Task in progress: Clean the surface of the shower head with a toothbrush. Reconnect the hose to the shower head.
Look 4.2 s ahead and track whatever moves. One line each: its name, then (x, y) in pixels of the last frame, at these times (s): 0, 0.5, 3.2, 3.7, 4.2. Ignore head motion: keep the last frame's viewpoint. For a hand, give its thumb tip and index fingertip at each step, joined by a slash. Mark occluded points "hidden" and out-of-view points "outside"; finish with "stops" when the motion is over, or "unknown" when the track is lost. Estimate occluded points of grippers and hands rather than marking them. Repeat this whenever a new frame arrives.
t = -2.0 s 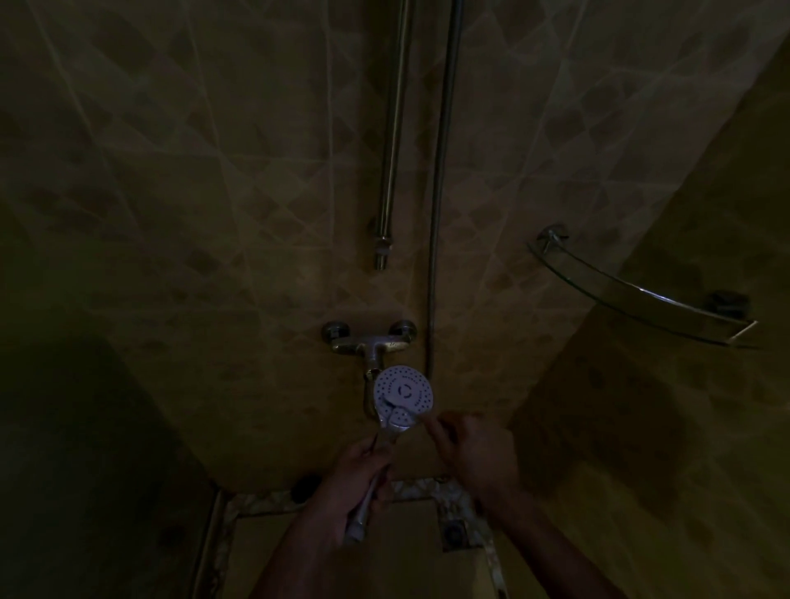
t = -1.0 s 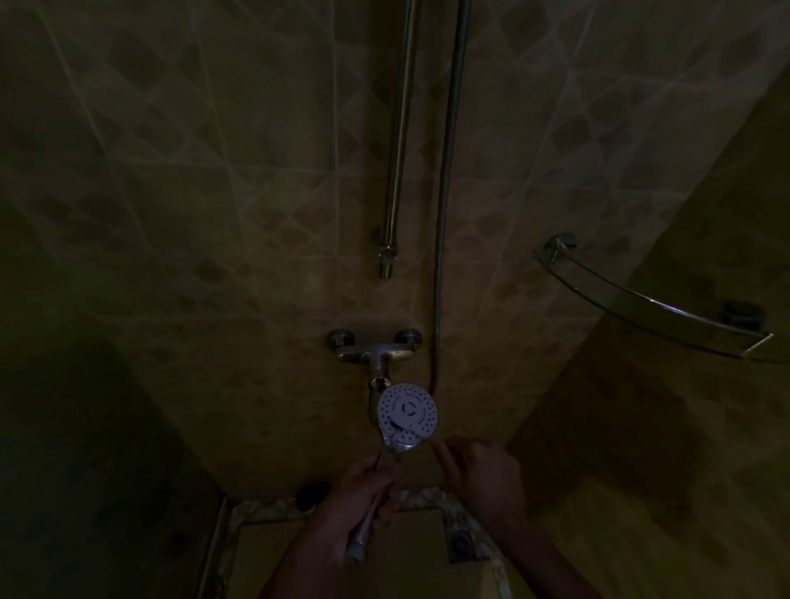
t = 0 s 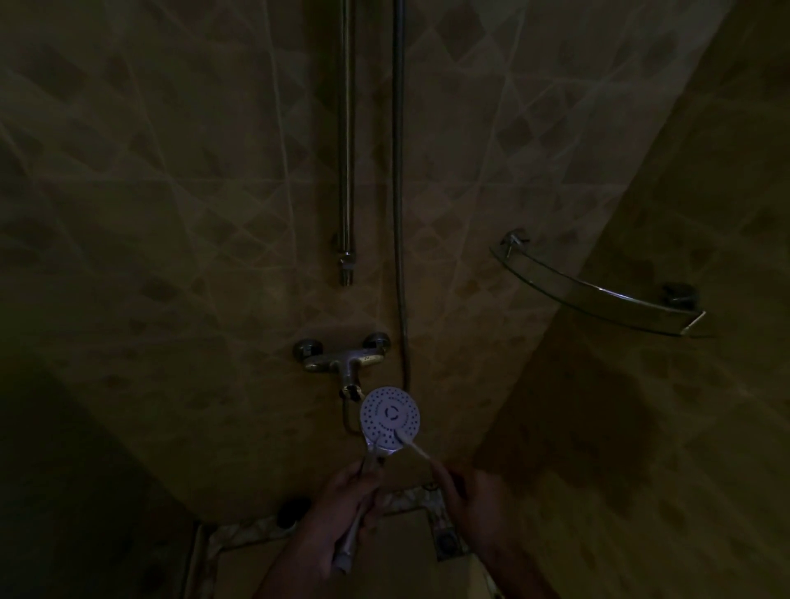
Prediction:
chrome handheld shower head: (384, 435) (402, 430) hidden hidden hidden
white toothbrush: (421, 452) (469, 391) hidden hidden hidden
flexible metal shower hose: (399, 247) (399, 247) (399, 247) (399, 220) (408, 201)
left hand: (384, 474)/(386, 482) (398, 471)/(403, 476) unknown
right hand: (435, 463)/(445, 481) (486, 400)/(485, 407) unknown

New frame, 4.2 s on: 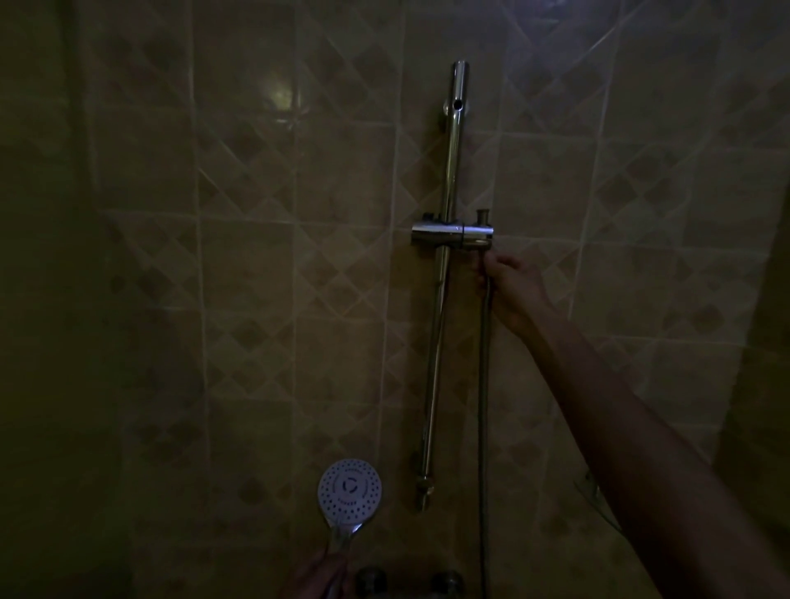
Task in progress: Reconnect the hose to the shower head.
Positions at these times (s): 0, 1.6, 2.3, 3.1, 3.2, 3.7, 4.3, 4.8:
chrome handheld shower head: hidden hidden (369, 565) outside outside outside outside outside
flexible metal shower hose: (484, 426) hidden (520, 574) outside outside outside outside outside

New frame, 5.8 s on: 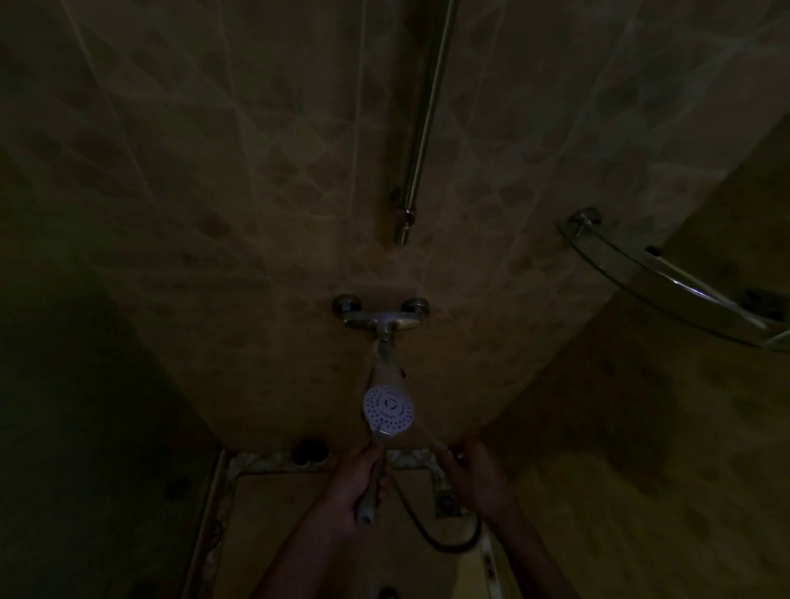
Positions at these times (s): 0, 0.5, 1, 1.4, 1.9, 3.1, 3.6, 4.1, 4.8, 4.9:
chrome handheld shower head: (385, 424) (427, 440) (465, 446) (488, 448) (487, 447) (492, 449) (499, 449) (505, 452) (508, 444) (510, 447)
flexible metal shower hose: (439, 547) (434, 549) (470, 548) (512, 557) (493, 558) (490, 542) (498, 562) (495, 552) (506, 541) (501, 542)
left hand: (382, 447)/(390, 462) (424, 451)/(428, 472) (461, 460)/(466, 487) (486, 461)/(495, 483) (481, 470)/(491, 489) (488, 469)/(499, 490) (497, 461)/(502, 483) (504, 465)/(508, 488) (503, 468)/(513, 489) (506, 466)/(514, 489)
right hand: (437, 450)/(449, 462) (441, 455)/(447, 474) (488, 447)/(494, 463) (519, 467)/(535, 486) (494, 452)/(501, 470) (516, 437)/(527, 433) (525, 462)/(533, 474) (537, 445)/(541, 452) (525, 434)/(530, 444) (532, 434)/(534, 440)

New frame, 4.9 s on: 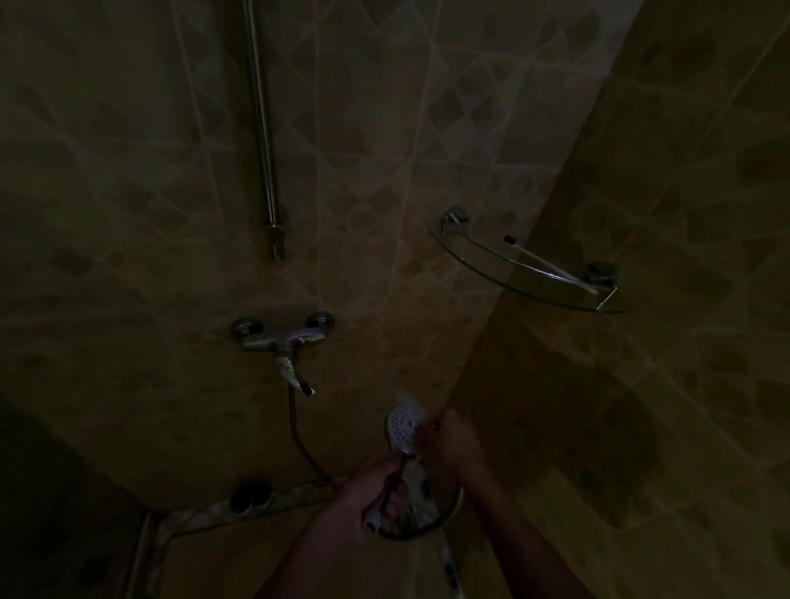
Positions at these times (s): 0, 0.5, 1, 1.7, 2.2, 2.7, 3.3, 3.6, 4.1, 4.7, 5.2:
chrome handheld shower head: (401, 441) (403, 442) (401, 443) (398, 441) (399, 438) (393, 444) (389, 444) (384, 444) (359, 452) (263, 458) (225, 440)
flexible metal shower hose: (400, 537) (399, 552) (399, 541) (393, 542) (398, 553) (389, 550) (381, 554) (389, 553) (375, 555) (334, 536) (327, 514)
left hand: (399, 460)/(406, 480) (399, 459)/(404, 478) (400, 465)/(405, 479) (395, 466)/(402, 483) (397, 456)/(402, 476) (392, 466)/(400, 483) (386, 464)/(395, 483) (380, 464)/(389, 479) (363, 470)/(369, 487) (261, 480)/(274, 495) (220, 468)/(232, 476)
right hand: (422, 425)/(429, 430) (416, 440)/(423, 442) (425, 432)/(438, 433) (416, 427)/(425, 431) (409, 449)/(422, 466) (426, 437)/(430, 449) (409, 430)/(423, 448) (416, 440)/(425, 447) (384, 430)/(400, 442) (345, 412)/(352, 416) (315, 406)/(327, 410)

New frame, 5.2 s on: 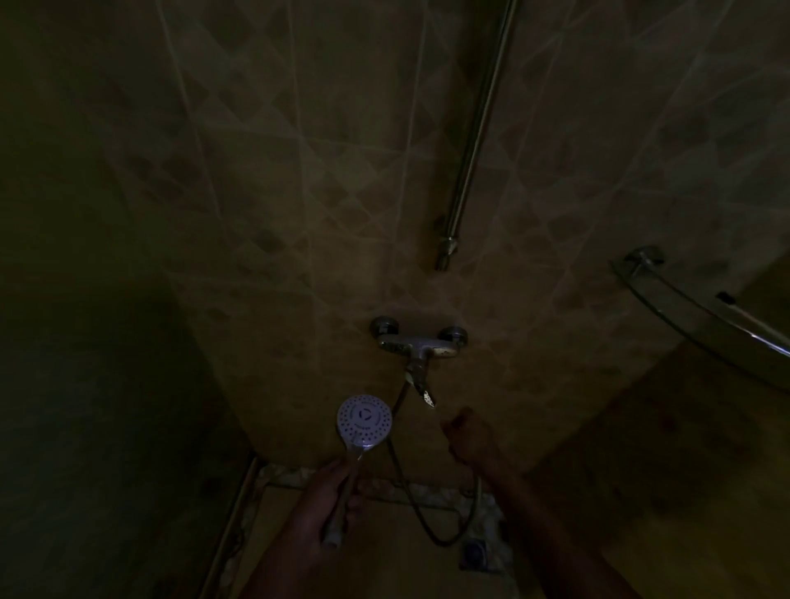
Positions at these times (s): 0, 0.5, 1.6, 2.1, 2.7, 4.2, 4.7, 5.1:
chrome handheld shower head: (362, 436) (335, 424) (388, 420) (458, 409) (473, 397) (463, 408) (483, 399) (470, 394)
flexible metal shower hose: (438, 542) (419, 513) (440, 542) outside outside outside outside outside
left hand: (354, 462)/(363, 474) (333, 446)/(343, 455) (403, 458)/(417, 456) (476, 461)/(478, 435) (510, 451)/(491, 413) (503, 461)/(489, 425) (512, 457)/(508, 420) (500, 457)/(487, 414)
right hand: (441, 424)/(451, 432) (416, 403)/(426, 411) (460, 436)/(464, 467) (526, 531)/(525, 541) (551, 560)/(550, 553) (537, 576)/(552, 579) (530, 558)/(521, 576) (521, 572)/(524, 567)

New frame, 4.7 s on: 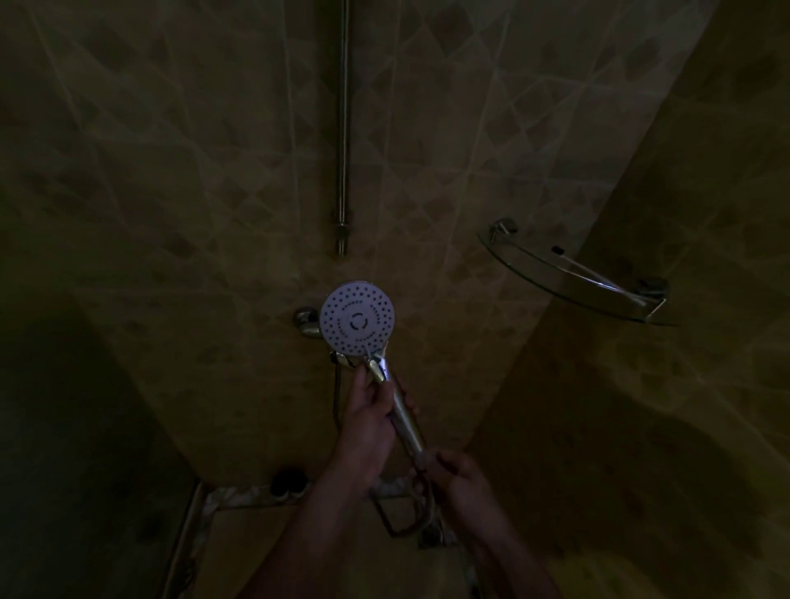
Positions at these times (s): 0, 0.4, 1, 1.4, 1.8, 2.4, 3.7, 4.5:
flexible metal shower hose: (395, 535) (383, 566) (396, 541) (399, 548) (388, 545) (399, 548) (406, 534) (395, 544)
right hand: (415, 458)/(409, 473) (409, 470)/(413, 469) (403, 471)/(400, 470) (407, 453)/(416, 453) (409, 458)/(408, 478) (406, 470)/(419, 465) (429, 442)/(416, 469) (415, 452)/(412, 453)

